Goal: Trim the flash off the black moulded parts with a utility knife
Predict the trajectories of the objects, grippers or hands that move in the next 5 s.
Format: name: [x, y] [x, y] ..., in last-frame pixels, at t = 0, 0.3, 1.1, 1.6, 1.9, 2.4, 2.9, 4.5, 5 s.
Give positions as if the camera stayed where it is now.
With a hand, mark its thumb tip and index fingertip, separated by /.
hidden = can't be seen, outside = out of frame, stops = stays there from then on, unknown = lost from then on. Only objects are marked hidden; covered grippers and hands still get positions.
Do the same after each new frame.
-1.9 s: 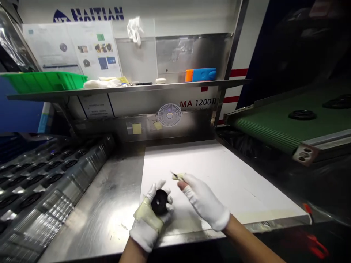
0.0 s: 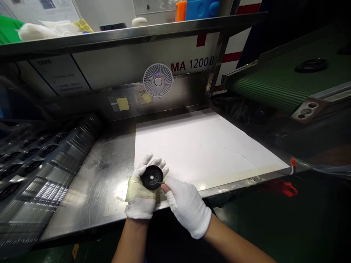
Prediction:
black round moulded part: [152, 178] [153, 178] [151, 179] [152, 177] [153, 181] [154, 179] [153, 181] hidden [128, 184]
utility knife: [163, 184] [164, 183] [160, 189] [160, 188] [166, 183] [167, 183] [165, 187] [290, 106] hidden
right hand: [165, 184]/[165, 189] [165, 186]/[164, 189] [163, 190]/[162, 193] [162, 191]/[163, 195] [168, 187]/[165, 187] [169, 186]/[166, 188] [166, 189]/[165, 193] [285, 109]/[271, 108] unknown

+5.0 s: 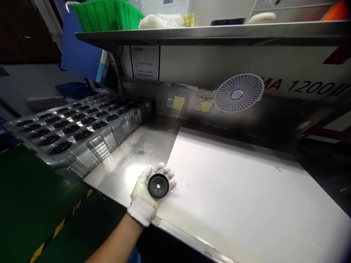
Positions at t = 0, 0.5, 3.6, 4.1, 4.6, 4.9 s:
black round moulded part: [159, 186] [146, 165] [142, 164] stops
black round moulded part: hidden hidden [203, 213] [203, 208] [190, 202] [187, 196]
utility knife: hidden hidden [226, 205] [227, 204] [227, 202] [216, 217]
left hand: [154, 166]/[161, 165] [149, 156]/[154, 151] [189, 193]/[193, 183] [181, 185]/[181, 173] [187, 187]/[190, 175] [183, 180]/[191, 173]

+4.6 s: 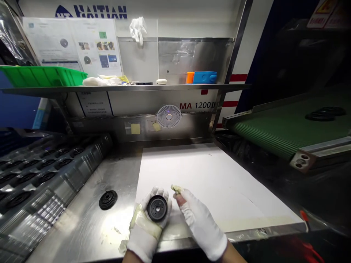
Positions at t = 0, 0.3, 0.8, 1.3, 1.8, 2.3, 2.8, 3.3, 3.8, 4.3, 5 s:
utility knife: [177, 191] [174, 208] [176, 211] [167, 212] [167, 212] [159, 221] [164, 215] [162, 219] [159, 220] [162, 216] [163, 212]
left hand: [153, 198]/[153, 187] [149, 193]/[154, 185] [149, 194]/[153, 184] [153, 196]/[153, 189] [151, 196]/[152, 185] [148, 190]/[148, 186] [151, 190]/[152, 188] [150, 190]/[150, 190] [148, 190]/[148, 189] [150, 190]/[150, 189] [151, 192]/[149, 185]
right hand: [179, 198]/[174, 195] [175, 209]/[177, 224] [178, 212]/[176, 220] [169, 214]/[170, 223] [168, 215]/[168, 224] [162, 224]/[159, 230] [167, 217]/[165, 224] [167, 219]/[165, 227] [163, 222]/[160, 230] [164, 220]/[161, 226] [167, 218]/[162, 222]

